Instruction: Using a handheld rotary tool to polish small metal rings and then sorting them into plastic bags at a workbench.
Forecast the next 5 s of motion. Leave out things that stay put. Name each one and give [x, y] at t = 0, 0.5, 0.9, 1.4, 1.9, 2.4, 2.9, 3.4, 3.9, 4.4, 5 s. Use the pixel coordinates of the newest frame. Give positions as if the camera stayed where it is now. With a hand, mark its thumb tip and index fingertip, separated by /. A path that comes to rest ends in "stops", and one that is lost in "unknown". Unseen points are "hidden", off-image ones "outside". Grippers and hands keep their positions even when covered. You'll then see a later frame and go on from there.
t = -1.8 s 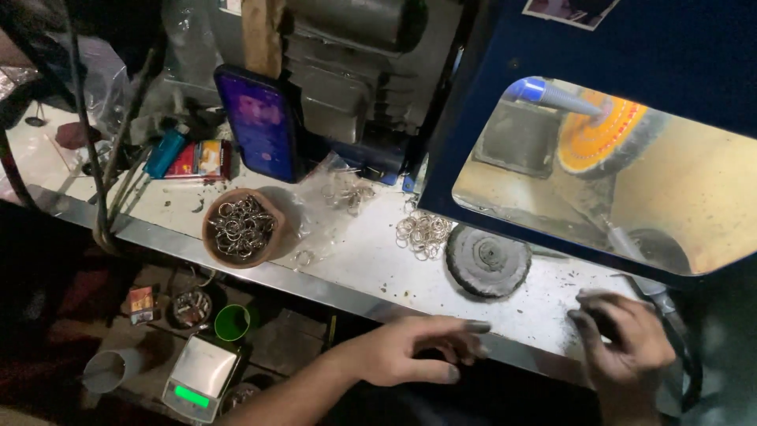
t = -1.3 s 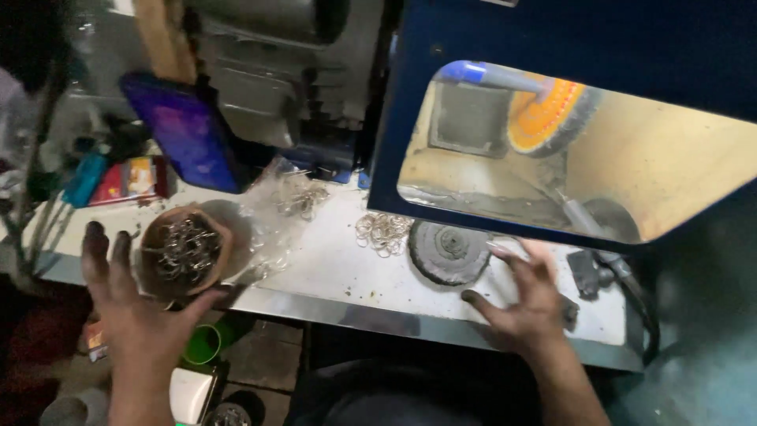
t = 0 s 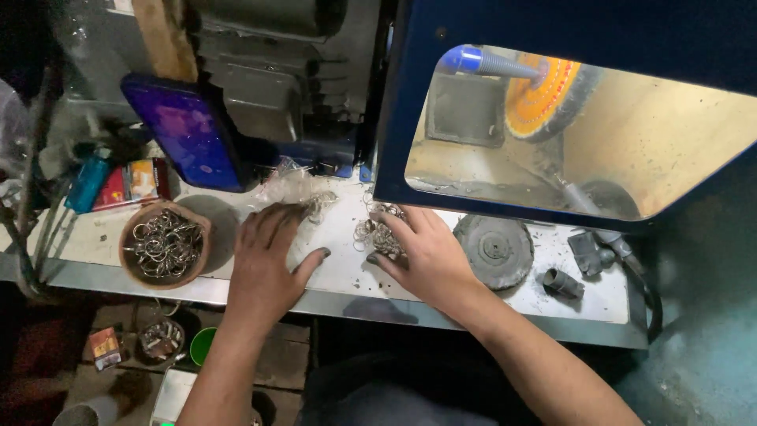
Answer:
pile of loose metal rings: [378, 232] [373, 241] [387, 236] [382, 236] [378, 239] [369, 241] [333, 243] [284, 235] [266, 230] [271, 225] [287, 223]
clear zip bag containing rings: [302, 194] [313, 239] [323, 241] [314, 225] [301, 216] [288, 222] [253, 277] [254, 291] [259, 295] [257, 294] [294, 295]
left hand: [327, 250]/[303, 212] [336, 255]/[320, 229] [341, 273]/[316, 203] [325, 235]/[308, 208] [314, 224]/[295, 198] [307, 231]/[285, 203] [255, 290]/[251, 282] [258, 308]/[237, 276] [266, 311]/[254, 289] [261, 310]/[241, 279] [311, 309]/[290, 278]
right hand: [380, 259]/[379, 216] [374, 264]/[367, 228] [395, 281]/[394, 233] [377, 284]/[387, 231] [377, 271]/[384, 218] [360, 275]/[366, 210] [315, 264]/[314, 218] [269, 252]/[263, 230] [259, 246]/[253, 230] [270, 264]/[253, 218] [328, 241]/[316, 212]

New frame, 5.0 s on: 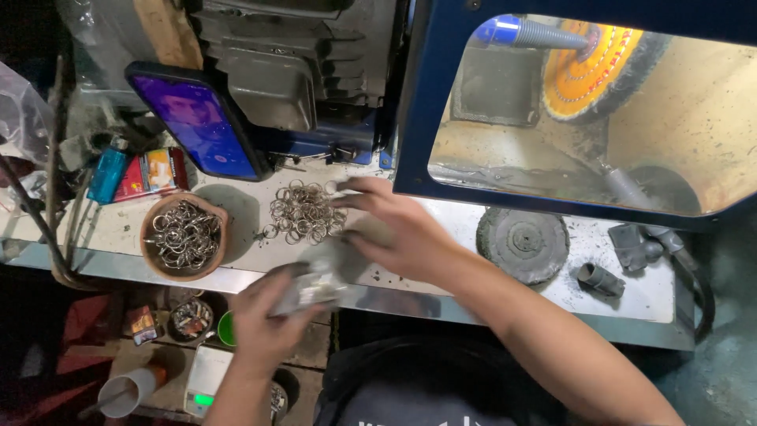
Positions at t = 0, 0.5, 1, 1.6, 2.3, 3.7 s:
clay bowl of metal rings: [184, 235] [184, 235] [184, 235] [184, 235] [186, 241] [75, 225]
clear zip bag containing rings: [313, 289] [547, 233] [531, 249] [524, 247] stops
left hand: [331, 303]/[309, 272] [532, 261]/[554, 212] [503, 308]/[543, 220] [269, 286]/[205, 256] [233, 272]/[142, 213] [132, 240]/[3, 203]
right hand: [347, 235]/[333, 204] [565, 273]/[583, 247] [522, 270]/[536, 237] [567, 281]/[565, 280] [563, 275]/[566, 275] [562, 275]/[567, 272]

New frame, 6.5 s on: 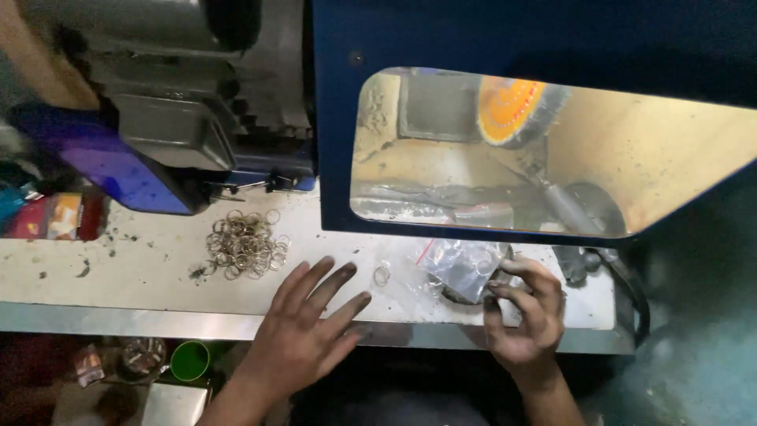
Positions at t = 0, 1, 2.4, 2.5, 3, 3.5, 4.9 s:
clear zip bag containing rings: [462, 266] [479, 266] [481, 255] stops
empty clear plastic bag: [408, 272] [408, 272] [427, 309] [438, 289] [447, 277] [448, 293] [433, 315]
left hand: [354, 332]/[353, 294] [298, 261]/[296, 240] [402, 298]/[398, 273] [387, 288]/[373, 250] [406, 302]/[417, 290] [446, 339]/[432, 339] [428, 336]/[429, 322]
right hand: [490, 299]/[499, 289] [471, 289]/[467, 279] [443, 308]/[454, 274] [460, 302]/[473, 268] [476, 304]/[482, 275] [448, 333]/[459, 318] [428, 336]/[442, 332]

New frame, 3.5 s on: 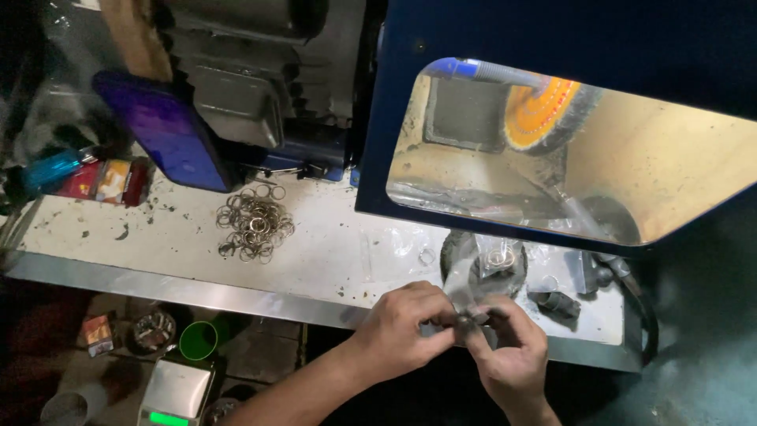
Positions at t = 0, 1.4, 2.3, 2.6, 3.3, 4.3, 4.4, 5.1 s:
empty clear plastic bag: [460, 290] [446, 306] [447, 296] [439, 284] [459, 266] [458, 277] [460, 279] [435, 293]
left hand: [460, 327]/[446, 325] [442, 324]/[444, 311] [412, 296]/[440, 275] [404, 280]/[438, 269] [451, 305]/[450, 236] [451, 325]/[455, 249] [447, 312]/[452, 250] [435, 306]/[422, 239]
right hand: [461, 324]/[472, 310] [441, 325]/[455, 322] [449, 317]/[466, 298] [462, 294]/[461, 269] [476, 302]/[492, 280] [482, 323]/[503, 294] [484, 324]/[504, 294] [483, 328]/[508, 321]

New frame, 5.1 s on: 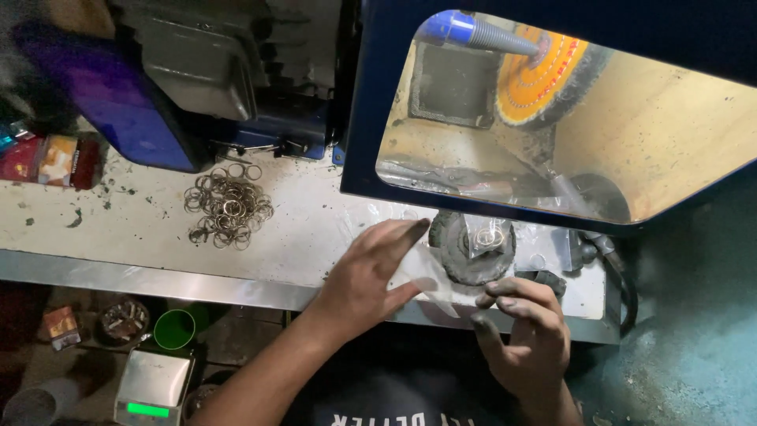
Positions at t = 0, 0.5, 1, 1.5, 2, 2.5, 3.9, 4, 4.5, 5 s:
empty clear plastic bag: [432, 282] [280, 263] [178, 243] [109, 224] stops
empty clear plastic bag: [367, 220] [367, 220] [367, 220] [372, 233] [388, 285] [398, 302] [421, 287] [431, 282] [444, 248] [440, 242]
left hand: [427, 292]/[416, 223] [314, 268]/[285, 215] [206, 289]/[132, 237] [147, 278]/[106, 253] [372, 290]/[374, 282] [400, 307]/[385, 307] [425, 319]/[411, 319] [416, 310]/[406, 310] [404, 252]/[421, 223] [408, 234]/[417, 228]
right hand: [476, 314]/[504, 307] [425, 262]/[422, 252] [423, 273]/[424, 261] [365, 254]/[378, 252] [395, 299]/[405, 290] [400, 317]/[408, 294] [437, 315]/[438, 310] [445, 311]/[448, 306] [476, 251]/[475, 241] [469, 251]/[469, 243]

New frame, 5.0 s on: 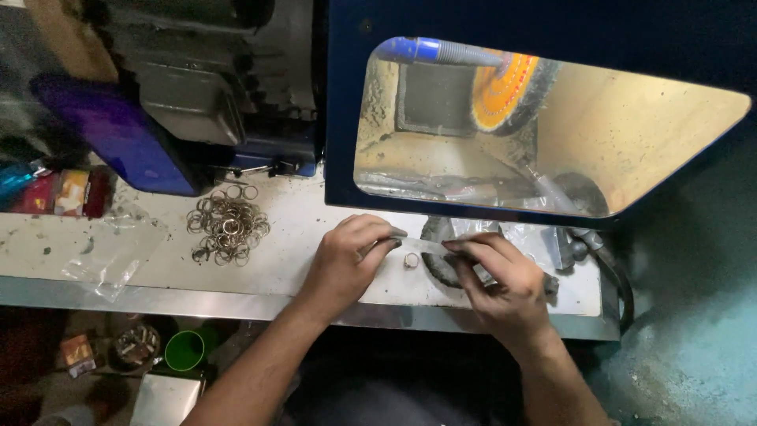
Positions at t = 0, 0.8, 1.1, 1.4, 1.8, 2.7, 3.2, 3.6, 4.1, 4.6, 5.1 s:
clear zip bag containing rings: [473, 230] [473, 230] [473, 230] [473, 230] [470, 230] [452, 270] [421, 307] [438, 308] [424, 321] [422, 345] [418, 293]
empty clear plastic bag: [421, 246] [416, 241] [402, 232] [155, 294] [80, 258] [95, 260] stops
left hand: [395, 241]/[403, 236] [398, 243]/[394, 239] [380, 249]/[380, 236] [129, 295]/[82, 281] [55, 264]/[39, 260] [438, 301]/[452, 276] [391, 317]/[412, 290] [421, 342]/[412, 321] [413, 344]/[402, 338] [419, 352]/[425, 353] [398, 290]/[389, 294]
right hand: [451, 253]/[449, 245] [435, 242]/[442, 232] [450, 251]/[456, 228] [401, 220]/[385, 206] [418, 263]/[405, 240] [453, 317]/[475, 283] [447, 317]/[447, 309] [418, 336]/[429, 333] [424, 349]/[444, 350] [428, 357]/[444, 352] [443, 289]/[440, 263]

